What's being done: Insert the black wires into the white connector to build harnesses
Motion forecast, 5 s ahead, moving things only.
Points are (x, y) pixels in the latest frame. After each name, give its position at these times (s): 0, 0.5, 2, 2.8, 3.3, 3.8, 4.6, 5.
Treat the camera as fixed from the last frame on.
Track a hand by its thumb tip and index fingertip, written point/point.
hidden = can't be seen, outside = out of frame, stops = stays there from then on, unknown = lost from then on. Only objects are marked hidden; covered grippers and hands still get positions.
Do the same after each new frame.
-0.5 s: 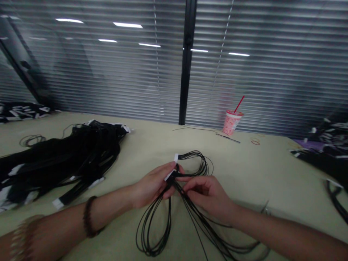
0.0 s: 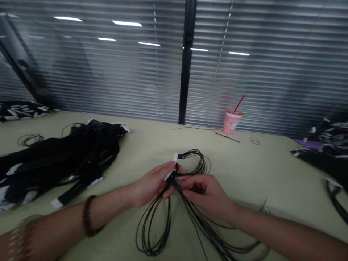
black wire harness with white connectors: (173, 181) (174, 181) (171, 188) (170, 190) (170, 190) (170, 190) (170, 190) (170, 193)
left hand: (175, 163)/(182, 173) (175, 163)/(182, 173) (178, 169)/(183, 185) (179, 174)/(182, 192) (179, 174)/(182, 192) (179, 174)/(182, 192) (179, 174)/(181, 192) (181, 178)/(183, 197)
right hand: (183, 194)/(180, 191) (186, 187)/(190, 195) (195, 185)/(197, 193) (194, 187)/(196, 194) (194, 187)/(196, 194) (194, 186)/(196, 193) (194, 185)/(193, 192) (192, 186)/(193, 194)

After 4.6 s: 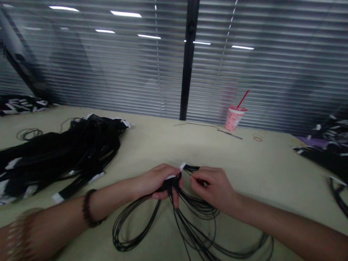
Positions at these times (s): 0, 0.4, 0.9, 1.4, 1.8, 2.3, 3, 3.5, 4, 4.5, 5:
black wire harness with white connectors: (172, 186) (172, 189) (172, 192) (172, 194) (172, 191) (170, 179) (175, 176) (174, 176) (171, 176) (169, 172) (171, 182)
left hand: (181, 170)/(183, 188) (183, 174)/(185, 193) (185, 176)/(185, 197) (185, 178)/(183, 198) (184, 177)/(185, 194) (179, 162)/(184, 177) (177, 159)/(188, 168) (177, 159)/(186, 170) (176, 159)/(183, 170) (175, 155)/(183, 159) (178, 157)/(187, 167)
right hand: (196, 181)/(195, 188) (194, 182)/(194, 190) (191, 181)/(193, 188) (190, 183)/(191, 190) (191, 186)/(191, 186) (197, 165)/(207, 163) (187, 187)/(178, 193) (188, 185)/(179, 188) (192, 190)/(192, 199) (230, 149)/(224, 153) (261, 114)/(259, 110)

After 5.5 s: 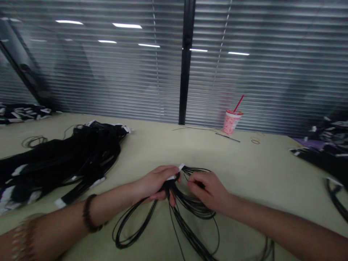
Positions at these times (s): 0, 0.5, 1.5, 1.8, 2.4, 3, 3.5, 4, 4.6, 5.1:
black wire harness with white connectors: (170, 186) (169, 186) (169, 186) (171, 191) (170, 186) (169, 177) (172, 178) (172, 179) (174, 181) (176, 184)
left hand: (179, 167)/(183, 180) (180, 168)/(182, 182) (181, 169)/(182, 183) (184, 177)/(182, 188) (180, 168)/(182, 182) (175, 159)/(180, 172) (174, 161)/(183, 173) (175, 162)/(184, 173) (177, 165)/(185, 174) (178, 167)/(186, 176)
right hand: (192, 184)/(193, 191) (191, 183)/(192, 189) (194, 182)/(191, 187) (192, 185)/(191, 189) (190, 177)/(193, 177) (195, 183)/(201, 187) (182, 189)/(177, 199) (187, 187)/(182, 193) (179, 185)/(176, 195) (180, 187)/(176, 198)

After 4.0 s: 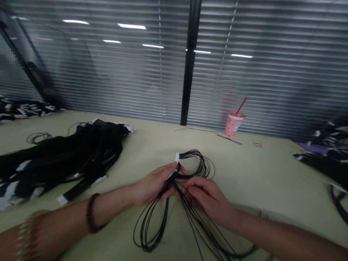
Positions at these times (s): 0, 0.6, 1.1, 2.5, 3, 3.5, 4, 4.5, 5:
black wire harness with white connectors: (173, 180) (176, 182) (177, 185) (171, 181) (170, 190) (170, 186) stops
left hand: (177, 163)/(185, 174) (179, 166)/(186, 175) (180, 168)/(187, 178) (179, 164)/(185, 176) (178, 180)/(185, 181) (180, 165)/(184, 172) stops
right hand: (189, 188)/(184, 194) (181, 186)/(178, 196) (181, 188)/(177, 199) (255, 114)/(247, 114) (189, 173)/(188, 180) (196, 183)/(197, 189) (196, 183)/(197, 188) (196, 184)/(198, 188) (193, 184)/(193, 186)

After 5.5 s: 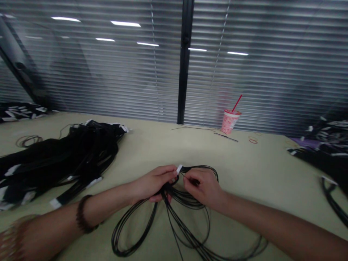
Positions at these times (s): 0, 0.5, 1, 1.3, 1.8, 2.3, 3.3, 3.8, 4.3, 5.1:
black wire harness with white connectors: (165, 189) (166, 190) (167, 189) (165, 185) (165, 182) (166, 180) (172, 185) (168, 179) (185, 175) (188, 167)
left hand: (178, 172)/(184, 178) (180, 174)/(184, 180) (178, 171)/(183, 176) (178, 167)/(182, 174) (175, 164)/(180, 171) (174, 162)/(178, 170) (175, 168)/(184, 176) (175, 163)/(182, 175) unknown
right hand: (187, 181)/(188, 187) (185, 180)/(187, 186) (185, 177)/(185, 179) (189, 176)/(199, 170) (195, 170)/(202, 163) (187, 188)/(189, 193) (180, 189)/(180, 197) (210, 168)/(206, 172) (250, 115)/(243, 114) (207, 160)/(205, 165)

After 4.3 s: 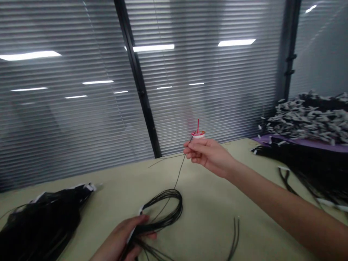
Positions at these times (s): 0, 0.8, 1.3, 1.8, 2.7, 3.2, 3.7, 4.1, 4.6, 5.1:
black wire harness with white connectors: (137, 233) (166, 210) (167, 205) (166, 207) (166, 207) (166, 210) (167, 210) (167, 206) (166, 202) (164, 201)
right hand: (190, 146)/(185, 147) (184, 192)/(183, 199) (184, 194)/(186, 202) (182, 194)/(185, 202) (183, 191)/(180, 193) (183, 193)/(183, 196) (183, 193)/(183, 195) (191, 180)/(191, 168) (188, 176)/(192, 171) (175, 209)/(175, 208)

